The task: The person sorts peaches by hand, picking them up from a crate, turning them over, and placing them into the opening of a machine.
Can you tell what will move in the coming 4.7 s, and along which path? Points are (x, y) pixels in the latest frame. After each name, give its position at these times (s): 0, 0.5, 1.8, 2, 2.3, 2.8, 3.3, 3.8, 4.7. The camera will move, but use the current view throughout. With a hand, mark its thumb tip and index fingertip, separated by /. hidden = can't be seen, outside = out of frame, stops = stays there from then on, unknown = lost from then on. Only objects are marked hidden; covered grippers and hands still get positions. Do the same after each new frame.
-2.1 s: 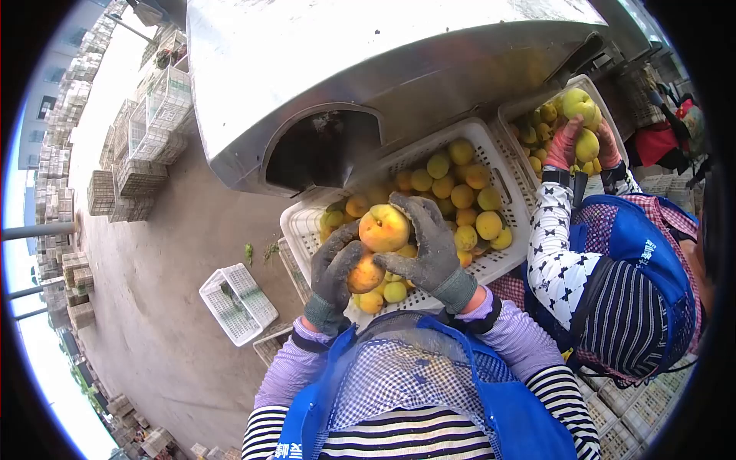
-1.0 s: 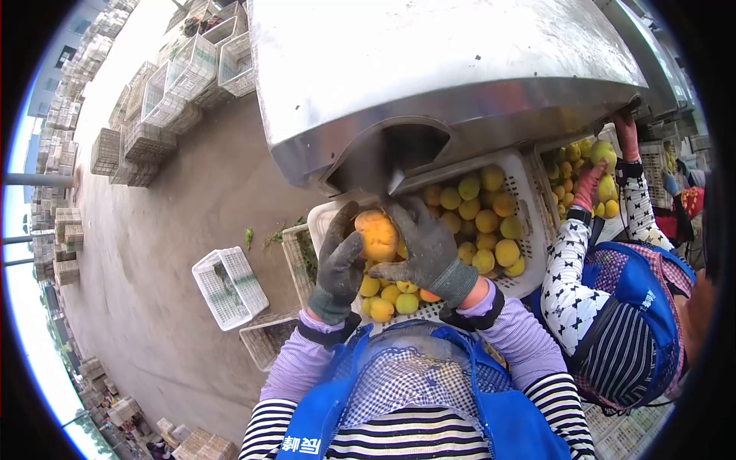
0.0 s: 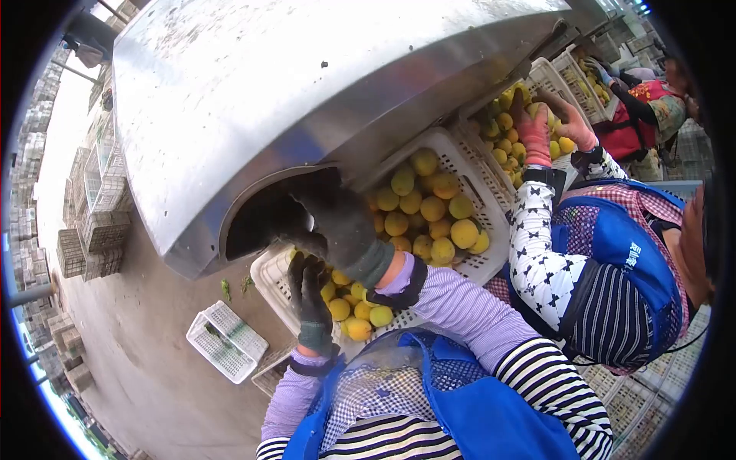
yellow-orange peach: hidden hidden (354, 321) (331, 317) (257, 267) hidden hidden hidden hidden
yellow-green peach: hidden hidden (330, 323) (311, 336) (266, 337) (253, 323) (273, 316) hidden hidden
yellow peach: hidden hidden (333, 352) (316, 365) (282, 373) (266, 362) (286, 358) (275, 335) (258, 271)
left hand: (310, 270)/(307, 253) (411, 195)/(399, 167) (331, 328)/(341, 301) (304, 344)/(314, 306) (234, 339)/(268, 317) (240, 338)/(247, 303) (263, 329)/(264, 300) (251, 317)/(251, 293) (250, 315)/(257, 293)
right hand: (304, 223)/(306, 199) (433, 183)/(441, 167) (356, 337)/(372, 298) (323, 337)/(341, 296) (258, 284)/(257, 247) (245, 268)/(254, 229) (278, 335)/(280, 294) (242, 264)/(244, 230) (255, 283)/(258, 249)

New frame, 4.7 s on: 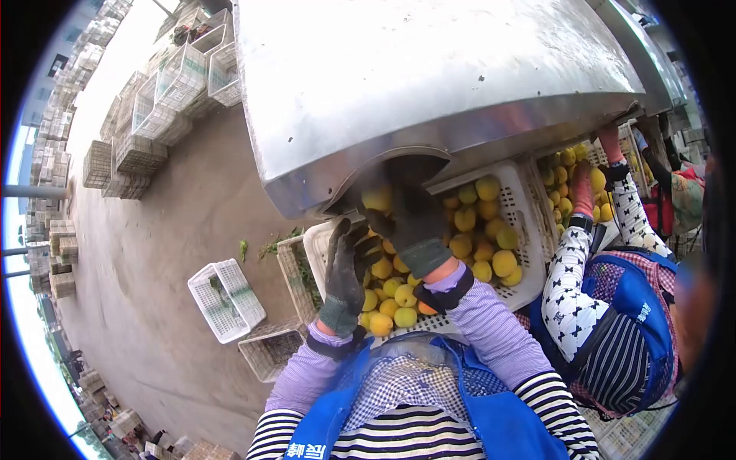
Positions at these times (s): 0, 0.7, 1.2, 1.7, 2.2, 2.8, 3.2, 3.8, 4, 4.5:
orange peach: hidden hidden (405, 246) (376, 198) hidden hidden hidden hidden hidden hidden
yellow-orange peach: hidden hidden (387, 279) (362, 276) (372, 245) (385, 231) hidden hidden hidden hidden
red-blushed peach: hidden hidden hidden hidden hidden hidden hidden hidden (441, 250) (426, 264)
left hand: (342, 243)/(351, 225) (406, 214)/(397, 210) (388, 249)/(395, 234) (358, 259)/(358, 238) (345, 241)/(370, 228) (378, 237)/(376, 219) (369, 239)/(364, 224) (403, 251)/(393, 234) (410, 251)/(398, 231) (406, 256)/(392, 228)
right hand: (367, 209)/(388, 176) (418, 243)/(421, 230) (413, 270)/(422, 228) (370, 210)/(387, 182) (376, 272)/(387, 213) (383, 252)/(397, 210) (373, 182)/(388, 159) (411, 258)/(409, 250) (443, 257)/(442, 241) (427, 281)/(424, 239)

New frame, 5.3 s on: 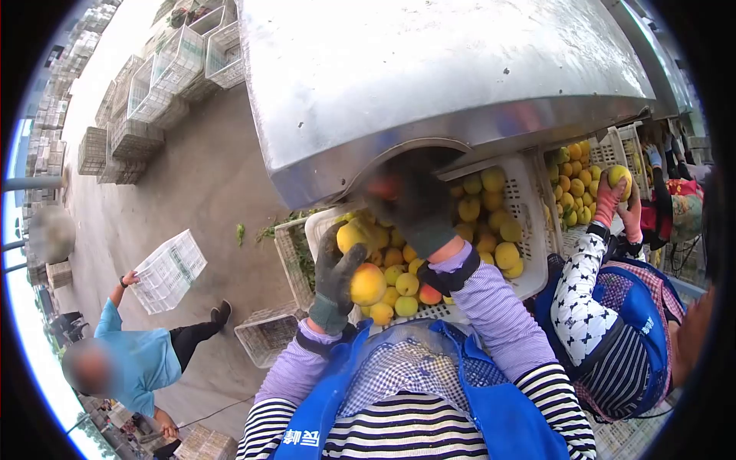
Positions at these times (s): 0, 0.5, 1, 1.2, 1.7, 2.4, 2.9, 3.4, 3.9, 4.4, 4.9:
large yellow peach: (354, 238) (382, 226) (380, 240) (379, 229) (365, 202) hidden hidden hidden hidden hidden hidden
yellow-orange peach: (367, 284) (379, 283) (369, 296) (361, 292) (350, 284) (361, 252) hidden hidden hidden hidden hidden
yellow peach: hidden hidden hidden hidden hidden hidden hidden hidden hidden (362, 294) (386, 307)
left hand: (359, 245)/(349, 221) (379, 239)/(370, 207) (363, 249)/(368, 226) (352, 243)/(352, 227) (343, 252)/(345, 233) (332, 249)/(356, 224) (343, 236)/(344, 222) (383, 229)/(380, 227) (375, 227)/(368, 216) (363, 283)/(369, 267) (392, 272)/(405, 247)
right hand: (370, 196)/(390, 172) (385, 259)/(402, 198) (382, 276)/(405, 220) (369, 264)/(399, 208) (361, 219)/(383, 181) (359, 280)/(371, 212) (358, 186)/(378, 145) (436, 244)/(432, 233) (420, 247)/(418, 235) (407, 265)/(419, 234) (408, 297)/(426, 237)

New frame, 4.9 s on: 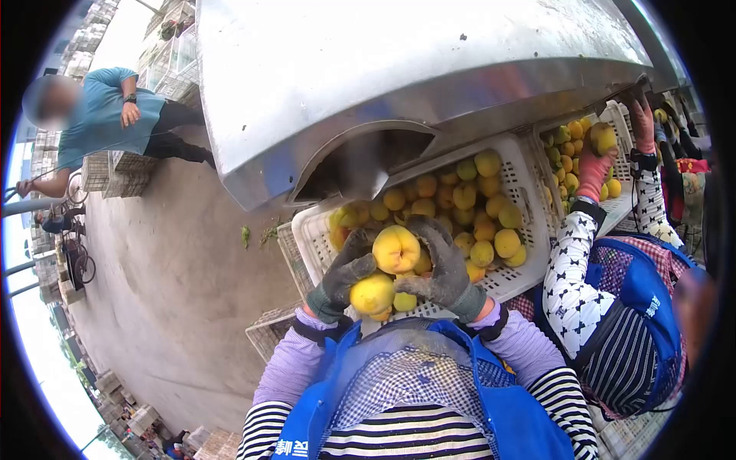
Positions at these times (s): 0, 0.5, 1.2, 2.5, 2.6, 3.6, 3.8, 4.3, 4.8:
yellow-orange peach: (396, 250) (350, 201) hidden hidden hidden hidden hidden hidden hidden
yellow peach: (371, 293) (346, 282) (346, 252) hidden hidden hidden hidden hidden hidden
large yellow peach: hidden hidden hidden hidden hidden (335, 351) (335, 351) (305, 360) (261, 294)
yellow-green peach: hidden hidden hidden hidden hidden (317, 321) (302, 345) (262, 368) (242, 334)
red peach with leaf: hidden hidden hidden hidden hidden (324, 360) (318, 377) (279, 395) (263, 366)
left hand: (373, 257)/(392, 233) (347, 264)/(345, 237) (332, 252)/(349, 221) (342, 258)/(311, 250) (338, 262)/(307, 254) (331, 344)/(323, 326) (315, 364)/(310, 323) (255, 387)/(273, 328) (227, 346)/(245, 314)
right hand: (396, 284)/(412, 222) (342, 214)/(361, 169) (351, 265)/(362, 194) (398, 261)/(394, 253) (388, 265)/(386, 257) (337, 380)/(345, 320) (343, 379)/(352, 325) (309, 374)/(314, 337) (256, 304)/(259, 278)

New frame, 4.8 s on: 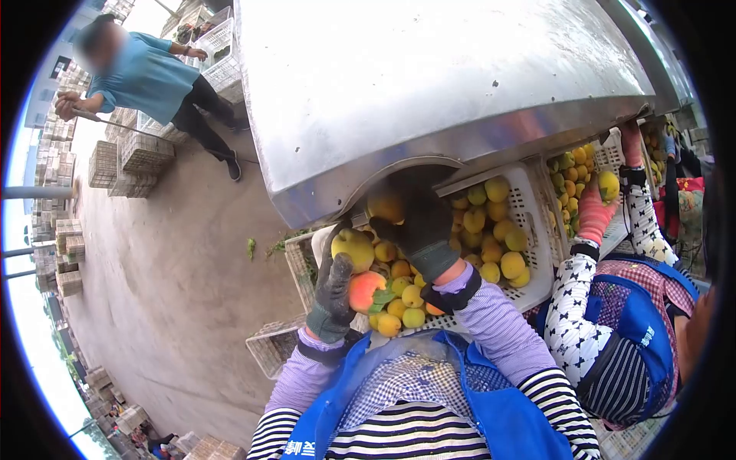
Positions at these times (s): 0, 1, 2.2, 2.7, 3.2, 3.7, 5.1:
yellow-green peach: (352, 250) (385, 205) hidden hidden hidden hidden hidden
red peach with leaf: (367, 291) (388, 282) (383, 210) hidden hidden hidden hidden
yellow peach with blush: hidden hidden hidden hidden hidden (437, 250) (378, 208)
large yellow peach: hidden hidden hidden hidden hidden (410, 257) (364, 259)
yellow peach: hidden hidden hidden hidden hidden (398, 289) (364, 300)
left hand: (337, 256)/(354, 234) (370, 238)/(369, 213) (346, 242)/(356, 224) (424, 289)/(414, 267) (447, 297)/(438, 275) (406, 263)/(405, 240) (355, 272)/(346, 245)
right hand: (375, 218)/(393, 184) (380, 223)/(395, 190) (376, 227)/(394, 189) (444, 245)/(446, 237) (433, 275)/(438, 274) (442, 272)/(437, 237) (377, 228)/(394, 192)

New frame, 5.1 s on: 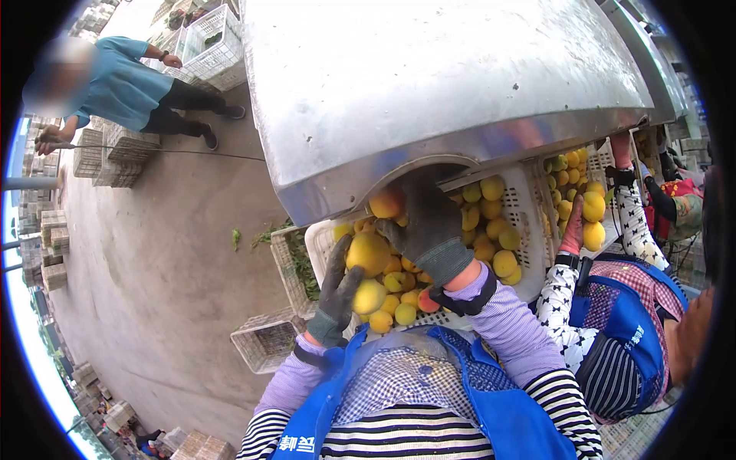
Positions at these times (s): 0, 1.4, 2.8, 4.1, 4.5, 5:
large yellow peach: (368, 253) (400, 267) hidden hidden hidden hidden
yellow peach: (368, 296) (385, 314) (385, 261) hidden hidden hidden
left hand: (361, 268)/(348, 238) (369, 272)/(374, 238) (356, 242)/(383, 227) (366, 272)/(356, 260) (328, 285)/(313, 265) (318, 292)/(303, 270)
right hand: (383, 222)/(403, 186) (394, 304)/(407, 229) (379, 288)/(388, 219) (362, 248)/(365, 236) (332, 272)/(333, 256) (328, 310)/(335, 280)

